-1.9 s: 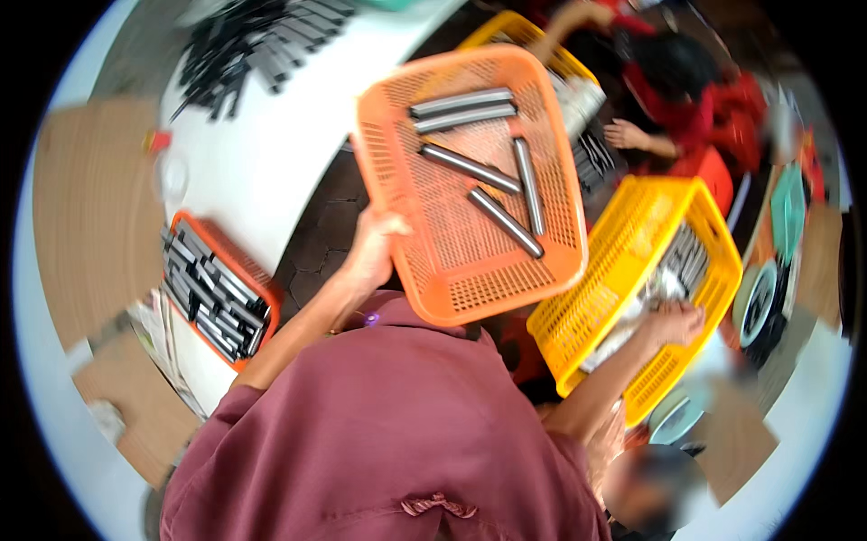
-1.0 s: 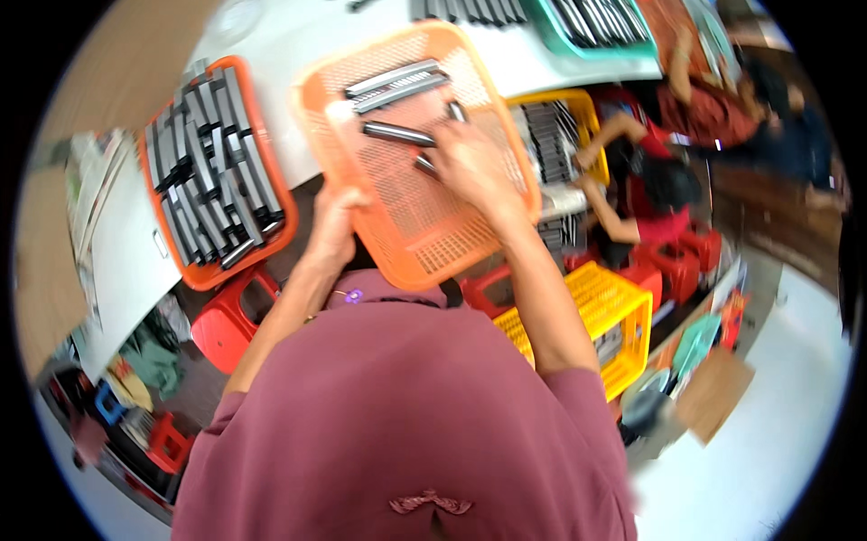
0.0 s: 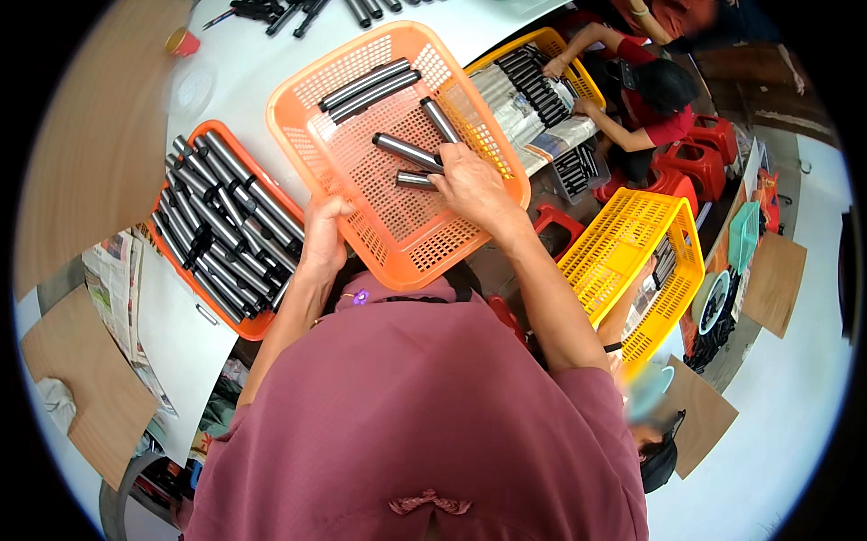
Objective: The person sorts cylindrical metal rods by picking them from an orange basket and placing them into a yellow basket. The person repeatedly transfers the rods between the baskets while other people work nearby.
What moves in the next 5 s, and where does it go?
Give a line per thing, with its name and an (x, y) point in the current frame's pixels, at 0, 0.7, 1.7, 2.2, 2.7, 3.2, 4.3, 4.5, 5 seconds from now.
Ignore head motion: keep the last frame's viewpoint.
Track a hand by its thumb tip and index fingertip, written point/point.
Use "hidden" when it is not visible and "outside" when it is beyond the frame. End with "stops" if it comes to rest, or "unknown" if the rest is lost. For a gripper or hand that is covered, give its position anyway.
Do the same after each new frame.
light orange perforated basket: (396, 153) (365, 133) (349, 111) stops
silver rod with black ends: (425, 181) (400, 167) (374, 134) (346, 152) (344, 152) (340, 168) (381, 208) (421, 208) (494, 196)
silver rod with black ends: (410, 151) (364, 148) (340, 107) (335, 106) (360, 114) (370, 144) (621, 240) (659, 277) (642, 272)
silver rod with black ends: (444, 127) (407, 110) (380, 81) stops
silver rod with black ends: (364, 84) (323, 87) (307, 75) stops
silver rod with black ends: (375, 96) (337, 97) (317, 83) stops
left hand: (347, 207)/(353, 176) (335, 182)/(342, 168) (337, 143)/(331, 144) (343, 132)/(344, 136) (338, 120)/(344, 127) (361, 137)/(368, 141) (390, 151)/(397, 184) (431, 151)/(435, 182) (504, 138)/(501, 167)
right hand: (436, 178)/(447, 164) (414, 165)/(419, 155) (390, 140)/(392, 130) (367, 118)/(373, 113) (377, 144)/(389, 132) (402, 158)/(400, 129) (585, 235)/(589, 242) (636, 263)/(635, 267) (626, 269)/(623, 277)

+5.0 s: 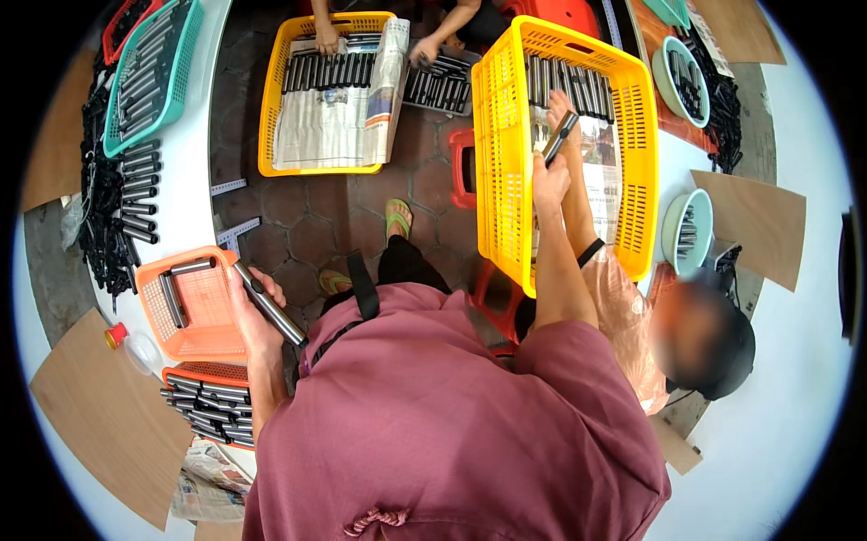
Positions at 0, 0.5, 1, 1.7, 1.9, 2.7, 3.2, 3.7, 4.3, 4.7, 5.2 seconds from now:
silver rod with black ends: (270, 303) (271, 289) (266, 304) (283, 287) (286, 284) (289, 301) (281, 302) (241, 315) (458, 57) (592, 60) (570, 46)
silver rod with black ends: (557, 141) (299, 152) (337, 127) (542, 106) hidden hidden hidden hidden hidden hidden hidden
left hand: (229, 269)/(256, 277) (234, 262)/(251, 262) (229, 274)/(249, 262) (247, 258)/(266, 250) (249, 254)/(267, 248) (249, 277)/(267, 271) (246, 275)/(266, 262) (208, 308)/(223, 292) (252, 315)/(256, 302) (259, 319)/(263, 308) (266, 318)/(269, 309)
right hand: (539, 153)/(547, 159) (317, 182)/(332, 163) (339, 168)/(355, 153) (533, 119)/(544, 114) (520, 156)/(526, 156) (518, 133)/(506, 134) (555, 87)/(555, 92) (273, 341)/(281, 323) (434, 84)/(441, 84) (562, 69)/(567, 72) (542, 55)/(548, 59)

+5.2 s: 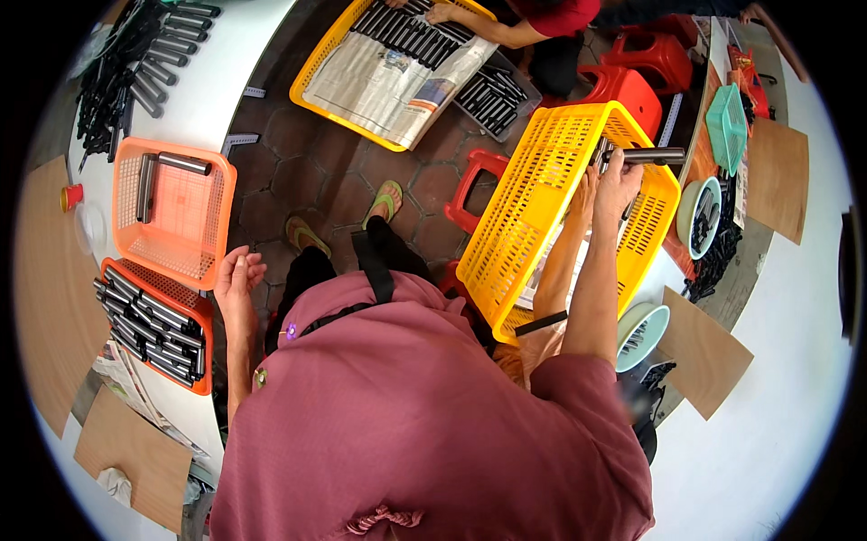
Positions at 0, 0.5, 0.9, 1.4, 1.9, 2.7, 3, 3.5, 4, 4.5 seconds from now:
silver rod with black ends: (645, 157) (598, 184) hidden hidden hidden hidden hidden hidden hidden hidden
silver rod with black ends: (184, 164) (184, 164) (184, 164) (184, 164) (184, 164) (184, 164) (184, 164) (184, 164) (201, 181) (161, 219)
silver rod with black ends: (141, 187) (141, 187) (141, 187) (141, 187) (141, 187) (154, 181) (161, 187) (154, 244) (154, 264) (167, 284)
silver rod with black ends: (149, 188) (149, 188) (149, 188) (149, 188) (149, 188) (163, 192) (169, 194) (158, 245) (160, 281) (164, 299)
left hand: (240, 257)/(245, 247) (247, 261)/(253, 253) (244, 280)/(249, 272) (248, 289)/(253, 282) (229, 285)/(233, 274) (191, 294)/(197, 281) (180, 284)/(187, 272) (140, 249)/(157, 232) (148, 260)/(155, 256) (154, 286)/(167, 265)
right hand: (618, 150)/(620, 155) (582, 190)/(595, 178) (565, 210)/(581, 208) (557, 204)/(580, 206) (617, 181)/(615, 182) (161, 179)/(152, 171) (168, 188)/(162, 180) (158, 262)/(161, 238) (198, 180)/(203, 166) (158, 229)/(165, 197)

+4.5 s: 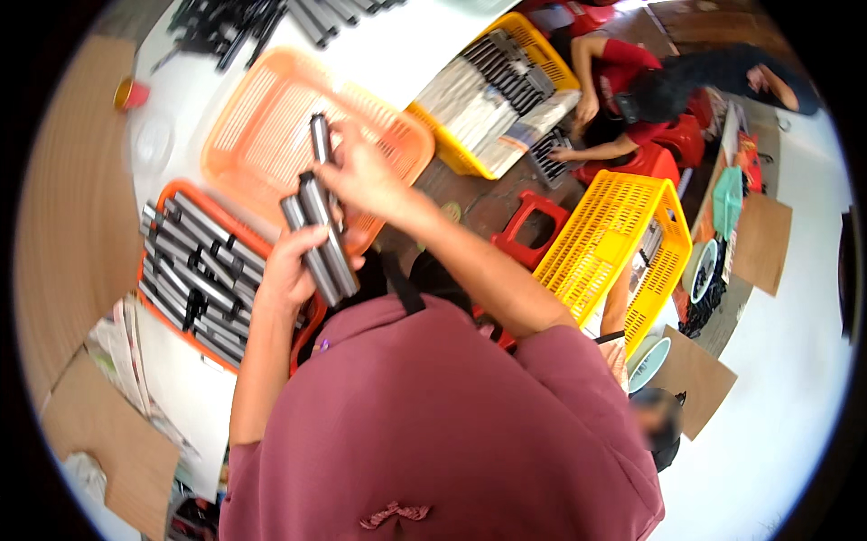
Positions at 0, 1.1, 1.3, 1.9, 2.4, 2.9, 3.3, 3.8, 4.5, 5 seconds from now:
silver rod with black ends: (325, 156) (549, 167) (554, 179) (651, 241) (623, 244) (604, 238) hidden hidden hidden (612, 238)
silver rod with black ends: (329, 233) (340, 241) (343, 233) (360, 221) (426, 208) (450, 202) (451, 205) (487, 193) (534, 221) (639, 253)
silver rod with black ends: (312, 250) (319, 257) (323, 247) (340, 236) (409, 221) (436, 216) (435, 221) (470, 202) (506, 197) (540, 214)
left hand: (323, 227)/(336, 210) (331, 233)/(350, 220) (342, 224)/(351, 217) (366, 214)/(370, 211) (440, 198)/(438, 197) (467, 191)/(462, 188) (465, 192)/(460, 192) (507, 190)/(493, 174) (541, 184)/(532, 181) (569, 185)/(567, 201)
right hand: (320, 165)/(335, 134) (535, 179)/(549, 171) (545, 189)/(549, 188) (635, 241)/(635, 243) (611, 245)/(610, 252) (597, 235)/(597, 239) (610, 235)/(611, 238) (611, 201)/(612, 188) (552, 222)/(538, 214) (640, 230)/(651, 218)

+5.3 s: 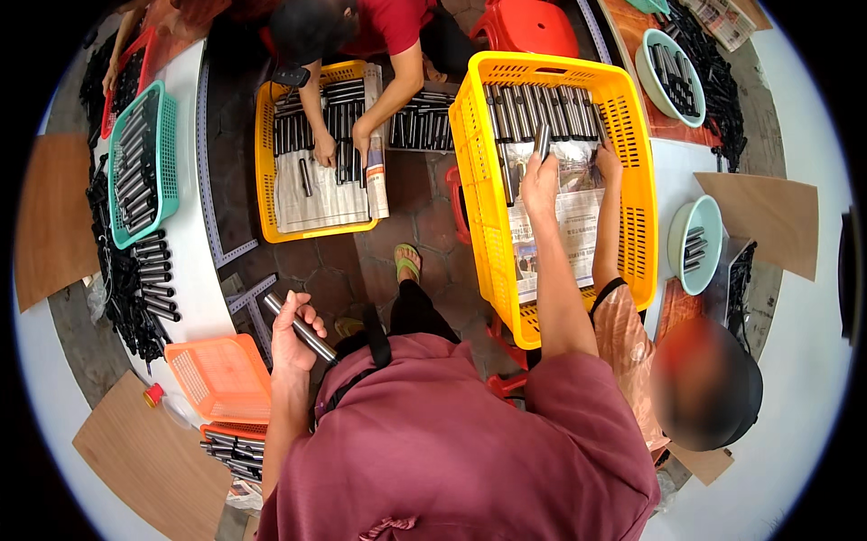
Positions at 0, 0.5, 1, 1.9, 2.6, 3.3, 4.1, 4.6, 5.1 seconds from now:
light orange perforated basket: (221, 379) (221, 379) (221, 379) (221, 379) (221, 379) (221, 379) (221, 379) (221, 379) (203, 382)
silver rod with black ends: (543, 143) (514, 165) (516, 167) hidden hidden (523, 172) hidden hidden hidden
silver rod with black ends: (301, 327) (296, 345) (298, 354) (291, 320) (458, 173) (530, 170) hidden hidden hidden
left hand: (288, 292)/(305, 299) (276, 318)/(291, 328) (279, 329)/(292, 339) (276, 304)/(287, 297) (293, 291)/(310, 281) (277, 348)/(288, 344) (276, 389)/(282, 381) (268, 457)/(267, 449) (268, 472)/(268, 466)
right hand: (531, 154)/(537, 162) (512, 173)/(521, 166) (512, 171)/(520, 165) (313, 336)/(303, 299) (436, 213)/(454, 196) (525, 181)/(535, 178) (489, 115)/(497, 104) (249, 405)/(229, 396) (248, 402)/(225, 396)

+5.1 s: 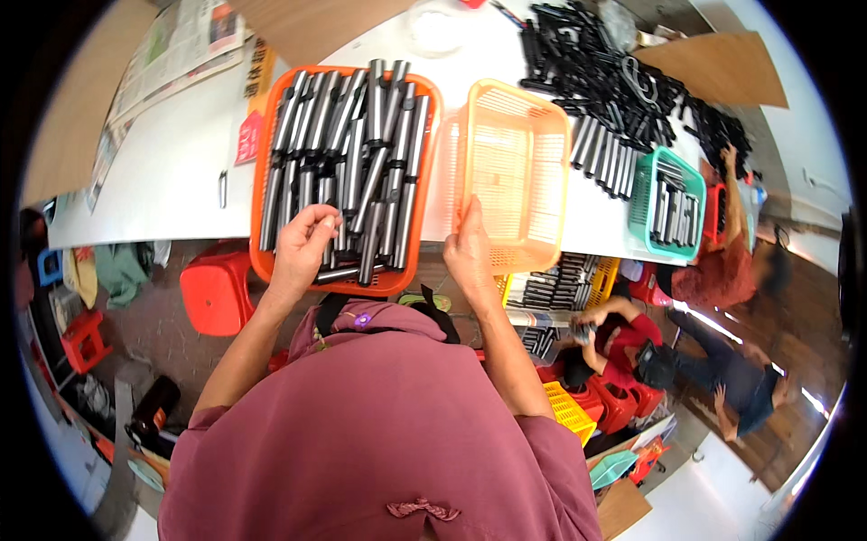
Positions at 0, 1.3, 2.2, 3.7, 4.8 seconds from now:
light orange perforated basket: (508, 176) (546, 128) (574, 75) (575, 99) (575, 99)
dark orange basket full of rods: (345, 179) (345, 179) (345, 179) (392, 184) (389, 183)
left hand: (329, 219)/(336, 215) (426, 231)/(438, 186) (276, 244)/(276, 224) (342, 156)/(322, 121) (380, 127)/(355, 118)
right hand: (458, 233)/(474, 195) (466, 192)/(508, 162) (528, 108)/(538, 83) (464, 169)/(487, 153) (400, 135)/(426, 122)

